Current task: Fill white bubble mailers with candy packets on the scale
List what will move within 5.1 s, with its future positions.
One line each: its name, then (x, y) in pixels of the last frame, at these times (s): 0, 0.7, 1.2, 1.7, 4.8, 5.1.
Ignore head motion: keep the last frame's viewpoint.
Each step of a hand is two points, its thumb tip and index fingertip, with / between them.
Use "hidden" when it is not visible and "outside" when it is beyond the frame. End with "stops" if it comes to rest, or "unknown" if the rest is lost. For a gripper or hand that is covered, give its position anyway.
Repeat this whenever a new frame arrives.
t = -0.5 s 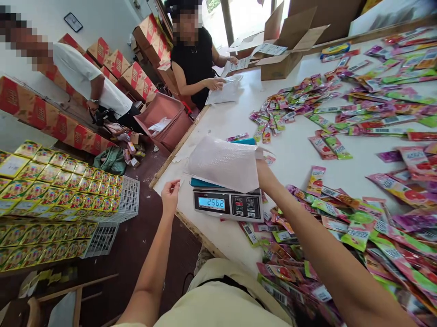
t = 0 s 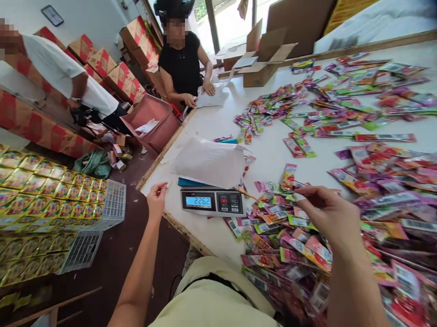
white bubble mailer: (210, 162) (210, 162) (210, 162) (210, 163) (209, 95) (209, 95)
white bubble mailer: hidden hidden hidden hidden (215, 163) (206, 172)
left hand: (167, 186)/(167, 184) (170, 185)/(170, 184) (166, 187)/(167, 186) (165, 186)/(167, 185) (179, 160)/(181, 164) (153, 154)/(146, 151)
right hand: (290, 194)/(288, 191) (326, 207)/(332, 196) (255, 175)/(251, 171) (240, 169)/(233, 166) (216, 152)/(221, 147) (223, 158)/(228, 149)

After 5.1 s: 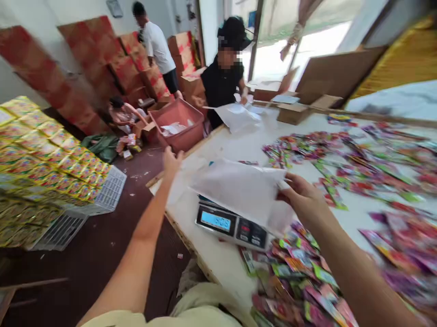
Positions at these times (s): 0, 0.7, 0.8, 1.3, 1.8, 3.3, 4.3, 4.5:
left hand: (184, 155)/(177, 151) (200, 181)/(191, 167) (202, 182)/(193, 167) (204, 184)/(195, 171) (210, 184)/(205, 173) (197, 185)/(190, 175) stops
right hand: (274, 185)/(275, 175) (295, 211)/(286, 200) (297, 214)/(282, 198) (267, 198)/(259, 196) (256, 186)/(250, 178) (252, 189)/(245, 184) (387, 265)/(395, 270) (389, 266)/(395, 270)

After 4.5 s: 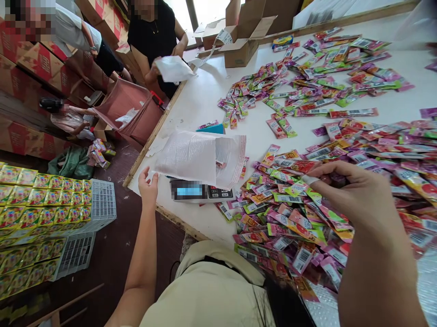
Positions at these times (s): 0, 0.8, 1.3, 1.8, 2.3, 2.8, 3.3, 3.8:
orange candy packets: hidden hidden (226, 161) (224, 161) (245, 166) (293, 165) hidden hidden
red candy packet: hidden hidden hidden hidden hidden hidden (224, 159) (295, 167)
left hand: (156, 173)/(150, 167) (158, 172)/(151, 165) (161, 171)/(157, 165) (162, 174)/(160, 169) (161, 175)/(160, 170) stops

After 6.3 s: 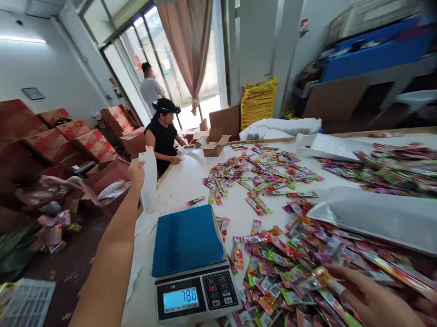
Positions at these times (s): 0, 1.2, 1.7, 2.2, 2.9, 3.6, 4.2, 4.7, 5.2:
white bubble mailer: (148, 180) (180, 175) stops
white bubble mailer: (379, 218) (377, 179) (181, 211) (181, 222) (188, 217) stops
bunch of red and orange candy packets: hidden hidden hidden hidden hidden (211, 232) (235, 225) (318, 249) (334, 247)
left hand: (142, 160)/(139, 166) (293, 260)/(264, 219) (142, 229)/(151, 237) (153, 208)/(151, 218) (123, 242)/(119, 238) (133, 257)/(133, 254) (141, 256)/(142, 254) (141, 255)/(142, 252) (145, 253)/(146, 250)
right hand: (328, 277)/(317, 264) (368, 98)/(386, 107) (193, 178)/(203, 181) (197, 211)/(199, 210) (214, 229)/(214, 213) (214, 236)/(204, 231) (246, 232)/(243, 224) (332, 263)/(338, 254) (340, 258)/(349, 250)

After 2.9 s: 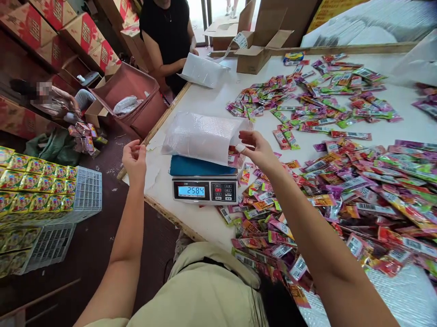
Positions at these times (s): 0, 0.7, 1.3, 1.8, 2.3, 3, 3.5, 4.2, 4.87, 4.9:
bunch of red and orange candy packets: hidden (228, 151) (260, 146) (346, 177) (365, 179) hidden hidden hidden hidden hidden
red and pink candy packets: hidden hidden hidden hidden hidden (228, 149) (275, 157) hidden hidden hidden
left hand: (143, 145)/(138, 142) (153, 159)/(153, 157) (160, 159)/(161, 159) (160, 157)/(161, 156) (164, 156)/(165, 155) (167, 159)/(167, 158) (167, 161)/(168, 160) (211, 171)/(208, 158) (229, 168)/(223, 149) (230, 168)/(224, 150)
right hand: (234, 147)/(237, 134) (231, 154)/(221, 149) (270, 153)/(270, 146) (355, 189)/(368, 183) (367, 187)/(381, 183) (237, 151)/(230, 147) (295, 158)/(293, 153) (348, 170)/(368, 159) (316, 175)/(313, 169) (315, 175)/(312, 169)

